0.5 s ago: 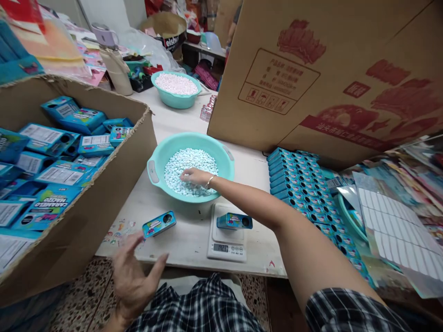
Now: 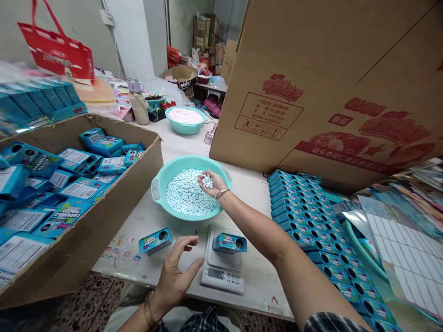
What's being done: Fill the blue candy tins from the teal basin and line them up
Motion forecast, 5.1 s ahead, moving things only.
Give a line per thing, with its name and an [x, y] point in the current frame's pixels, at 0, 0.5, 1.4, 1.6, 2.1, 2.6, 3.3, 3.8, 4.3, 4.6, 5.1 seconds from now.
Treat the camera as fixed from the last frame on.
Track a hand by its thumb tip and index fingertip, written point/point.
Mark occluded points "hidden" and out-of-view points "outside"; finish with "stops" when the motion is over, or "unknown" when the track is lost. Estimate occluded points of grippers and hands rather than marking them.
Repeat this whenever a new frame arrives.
handful of pale blue candies: [207, 182] [263, 224] [264, 231] [277, 233] [277, 237] hidden hidden hidden hidden hidden hidden
left hand: [199, 257]/[198, 239] [243, 252]/[247, 233] [242, 252]/[244, 234] [229, 248]/[227, 223] [211, 250]/[210, 231] [218, 252]/[219, 234] [215, 250]/[215, 233] [226, 254]/[232, 226] [235, 258]/[246, 249] [213, 244]/[216, 240] [212, 253]/[214, 236]
right hand: [209, 169]/[205, 172] [268, 204]/[266, 212] [268, 215]/[264, 223] [281, 218]/[279, 225] [281, 220]/[277, 228] [244, 232]/[245, 241] [267, 227]/[262, 237] [283, 240]/[275, 249] [285, 242]/[274, 249] [276, 239]/[267, 246] [241, 245]/[236, 239]

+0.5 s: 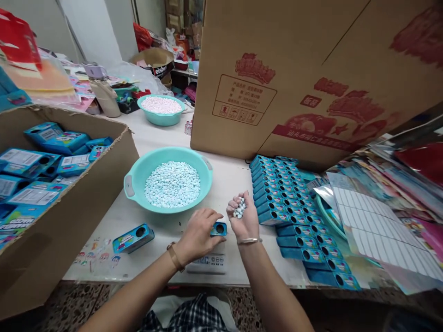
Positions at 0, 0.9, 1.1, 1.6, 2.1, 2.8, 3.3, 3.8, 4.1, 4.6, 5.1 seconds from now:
handful of pale blue candies: [239, 208] [239, 214] [252, 215] [251, 219] hidden hidden hidden hidden hidden hidden hidden
left hand: [223, 237]/[225, 218] [221, 237]/[223, 220] [206, 235]/[204, 212] [188, 240]/[187, 222] [197, 241]/[198, 223] [193, 239]/[194, 223] [204, 242]/[207, 214] [213, 244]/[224, 233] [189, 234]/[191, 230] [190, 243]/[191, 226] [196, 238]/[197, 218]
right hand: [244, 188]/[242, 196] [243, 199]/[240, 207] [255, 200]/[254, 207] [254, 203]/[251, 210] [221, 218]/[222, 227] [242, 210]/[238, 220] [258, 220]/[252, 229] [259, 222]/[251, 230] [252, 221]/[244, 228] [218, 231]/[214, 226] [271, 226]/[266, 229]

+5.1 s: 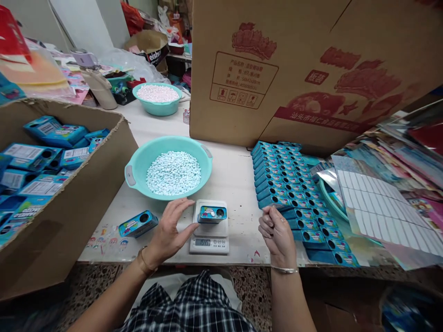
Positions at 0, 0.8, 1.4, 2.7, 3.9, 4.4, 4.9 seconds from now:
blue candy tin: [212, 214] [213, 212] [275, 222] hidden hidden hidden hidden
blue candy tin: [138, 224] [138, 224] [138, 224] [190, 218] [217, 212] stops
handful of pale blue candies: hidden hidden hidden [250, 214] [232, 198] hidden hidden
left hand: [195, 222]/[196, 203] [216, 218]/[221, 198] [283, 229]/[282, 231] [192, 225]/[192, 211] [219, 218]/[221, 200] [221, 215]/[223, 201] [221, 217]/[219, 203]
right hand: [270, 208]/[264, 211] [271, 221]/[263, 225] [278, 239]/[268, 241] [254, 201]/[250, 208] [237, 184]/[232, 193] [234, 187]/[227, 195] [228, 191]/[219, 199]

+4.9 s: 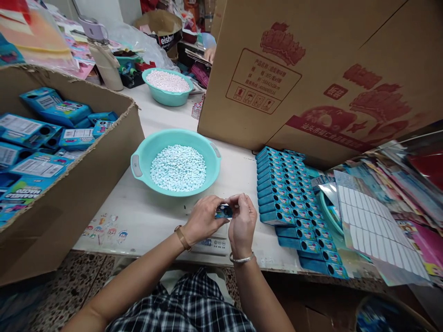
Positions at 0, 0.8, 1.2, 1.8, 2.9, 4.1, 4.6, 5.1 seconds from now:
blue candy tin: [223, 211] [222, 213] [217, 213] [217, 213] [222, 211] [318, 254] hidden hidden
left hand: [229, 219]/[228, 205] [228, 219]/[230, 208] [190, 221]/[188, 203] [140, 244]/[136, 233] [234, 215]/[236, 201] [318, 264]/[324, 270] [240, 220]/[248, 207] outside
right hand: [242, 196]/[232, 202] [249, 192]/[241, 192] [187, 177]/[188, 165] [187, 148]/[189, 150] [217, 136]/[220, 137] [315, 260]/[303, 262] [300, 260]/[289, 251] [198, 171]/[197, 176]

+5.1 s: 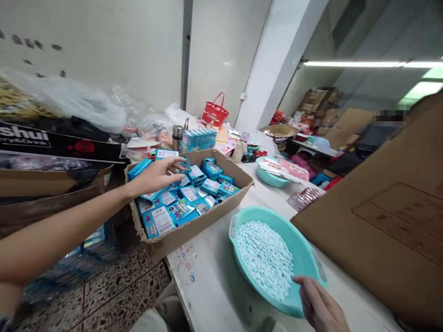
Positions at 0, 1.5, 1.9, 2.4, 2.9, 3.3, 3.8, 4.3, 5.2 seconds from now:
pair of blue candy tins: hidden [275, 241] [298, 287] [222, 275] [229, 240] [247, 235] [261, 250] [270, 241] [278, 237]
left hand: [185, 177]/[187, 162] [282, 231]/[286, 223] [304, 303]/[289, 270] [215, 256]/[214, 245] [225, 230]/[228, 225] [254, 231]/[249, 217] [257, 259]/[266, 250] [267, 250]/[272, 230] [274, 250]/[276, 229]
right hand: [302, 280]/[294, 282] [258, 258]/[295, 236] [303, 312]/[332, 295] [243, 278]/[235, 276] [246, 218]/[248, 221] [260, 270]/[260, 265] [284, 249]/[287, 254] [287, 228]/[281, 230] [301, 223]/[285, 225]

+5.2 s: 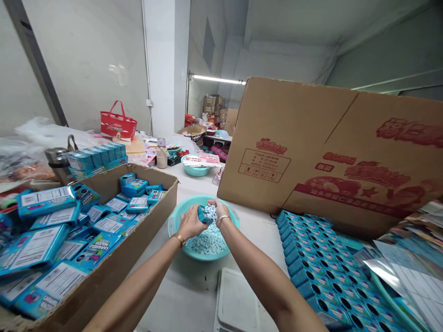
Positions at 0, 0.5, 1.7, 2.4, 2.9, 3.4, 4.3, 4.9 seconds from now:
pair of blue candy tins: [205, 215] [206, 220] [194, 216] [208, 224] [207, 216] [207, 216] [207, 219] [200, 222]
left hand: [205, 225]/[203, 210] [205, 228]/[203, 212] [199, 222]/[190, 209] [206, 233]/[205, 218] [208, 226]/[205, 212] stops

